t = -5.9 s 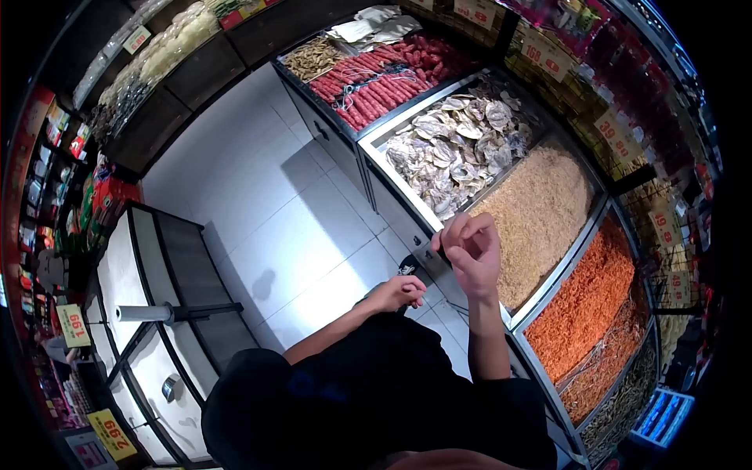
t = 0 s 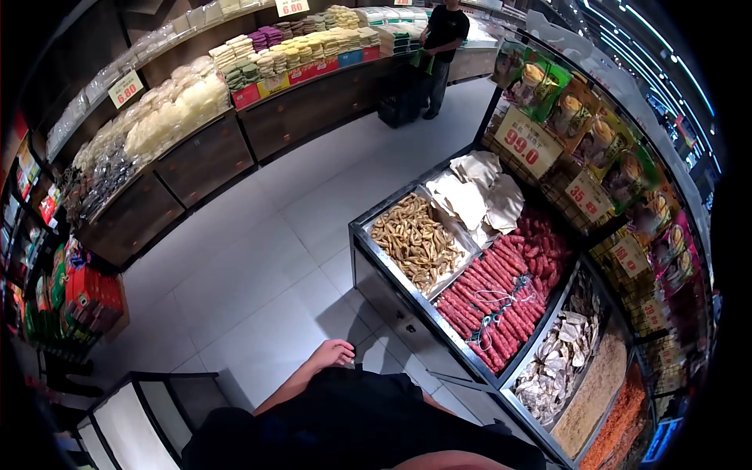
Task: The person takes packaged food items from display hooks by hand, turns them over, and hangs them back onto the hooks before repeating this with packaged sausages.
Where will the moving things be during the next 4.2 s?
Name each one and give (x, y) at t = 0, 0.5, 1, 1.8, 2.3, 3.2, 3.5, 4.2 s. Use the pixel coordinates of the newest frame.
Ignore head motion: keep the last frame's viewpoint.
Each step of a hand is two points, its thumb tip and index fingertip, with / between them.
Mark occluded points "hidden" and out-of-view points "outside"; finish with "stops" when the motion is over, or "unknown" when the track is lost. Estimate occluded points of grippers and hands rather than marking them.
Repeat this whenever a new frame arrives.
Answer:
left hand: (343, 349)/(352, 350) (331, 330)/(339, 332) (332, 324)/(339, 326) (328, 321)/(329, 327) (315, 337)/(319, 341) (325, 335)/(323, 344) stops

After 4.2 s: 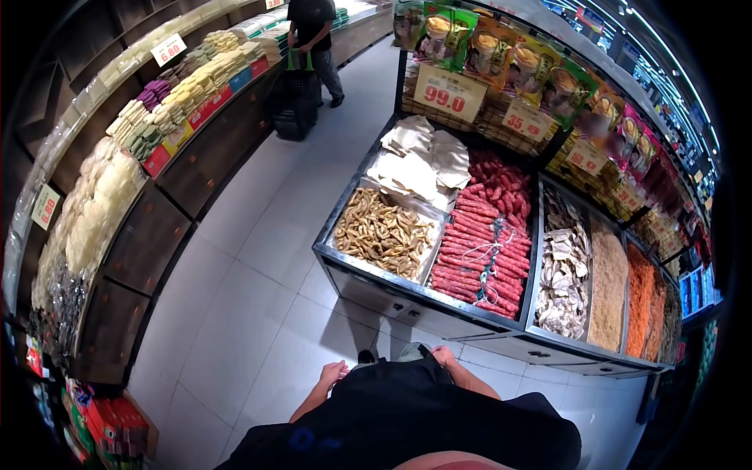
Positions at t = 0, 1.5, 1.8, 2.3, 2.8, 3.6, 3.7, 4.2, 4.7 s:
left hand: (343, 362)/(348, 368) (391, 343)/(394, 350) (393, 350)/(397, 356) (386, 367)/(390, 371) (380, 374)/(383, 381) (386, 381)/(391, 388) (385, 385)/(392, 394) (381, 405)/(387, 409) (347, 427)/(352, 431)
right hand: (429, 354)/(430, 356) (461, 355)/(461, 356) (461, 356)/(461, 357) (454, 354)/(455, 355) (434, 346)/(427, 346) (429, 342)/(423, 343) (425, 340)/(419, 340) (447, 361)/(452, 358) (426, 388)/(429, 391)

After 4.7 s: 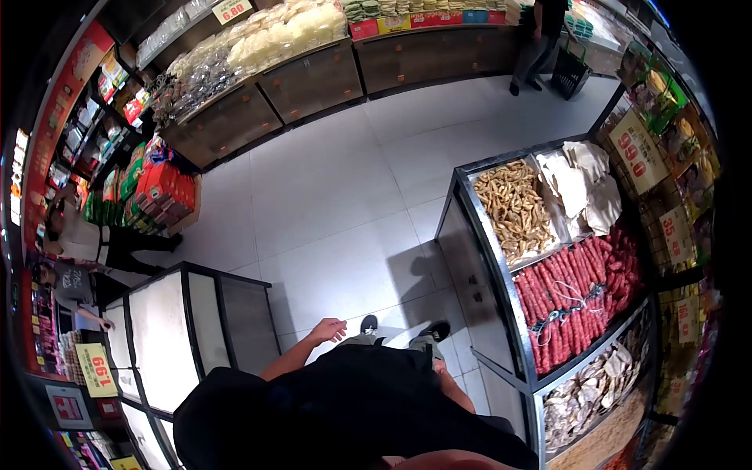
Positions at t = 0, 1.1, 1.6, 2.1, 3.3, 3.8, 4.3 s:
left hand: (346, 323)/(345, 331) (326, 318)/(324, 325) (305, 328)/(305, 335) (309, 324)/(309, 330) (318, 328)/(317, 332) (316, 320)/(320, 322) (310, 332)/(306, 342)
right hand: (426, 362)/(424, 368) (403, 357)/(398, 357) (406, 354)/(404, 354) (407, 358)/(407, 355) (403, 357)/(403, 364) (407, 355)/(406, 360) (403, 336)/(409, 342)

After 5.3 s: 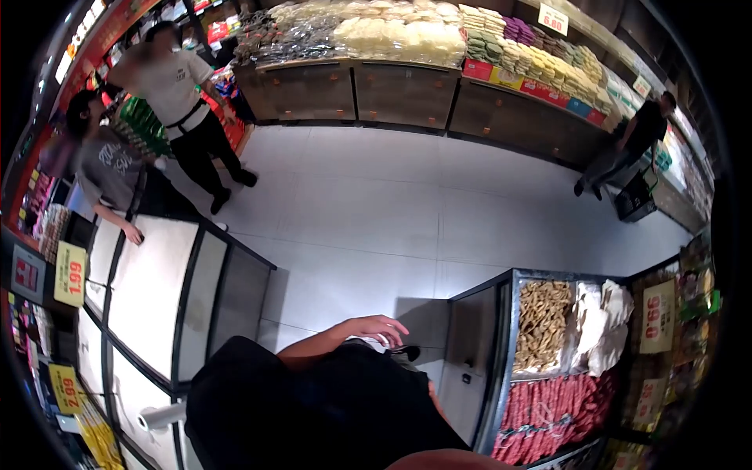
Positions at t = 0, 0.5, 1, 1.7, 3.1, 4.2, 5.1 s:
left hand: (397, 338)/(405, 336) (387, 330)/(392, 333) (364, 307)/(364, 312) (366, 301)/(366, 305) (402, 288)/(401, 293) (447, 202)/(445, 204) (536, 208)/(533, 211)
right hand: (406, 381)/(410, 387) (418, 378)/(422, 383) (416, 373)/(419, 378) (411, 363)/(413, 367) (509, 316)/(501, 321) (566, 208)/(564, 210) (675, 257)/(680, 267)

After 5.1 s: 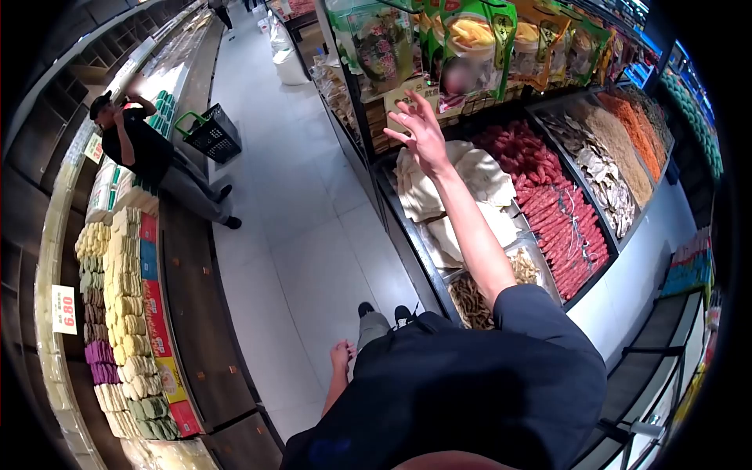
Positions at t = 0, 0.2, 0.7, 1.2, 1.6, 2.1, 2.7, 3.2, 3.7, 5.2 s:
clear green pouch of pickled vegetables: (376, 49) (376, 49) (376, 49) (376, 49) (376, 49) (388, 48) (385, 53) (391, 51) (395, 58) (341, 279)
left hand: (343, 343)/(346, 342) (338, 321)/(341, 318) (342, 340)/(346, 337) (341, 341)/(345, 338) (344, 342)/(347, 340) (325, 334)/(328, 334) (333, 343)/(336, 341) (336, 330)/(338, 328) (331, 350)/(333, 347) (347, 293)/(350, 283)
right hand: (404, 117)/(406, 96) (407, 106)/(400, 87) (402, 103)/(394, 83) (404, 106)/(394, 87) (404, 110)/(393, 91) (420, 99)/(417, 92) (414, 107)/(401, 93) (426, 100)/(419, 77) (410, 101)/(416, 84) (388, 78)/(382, 62)

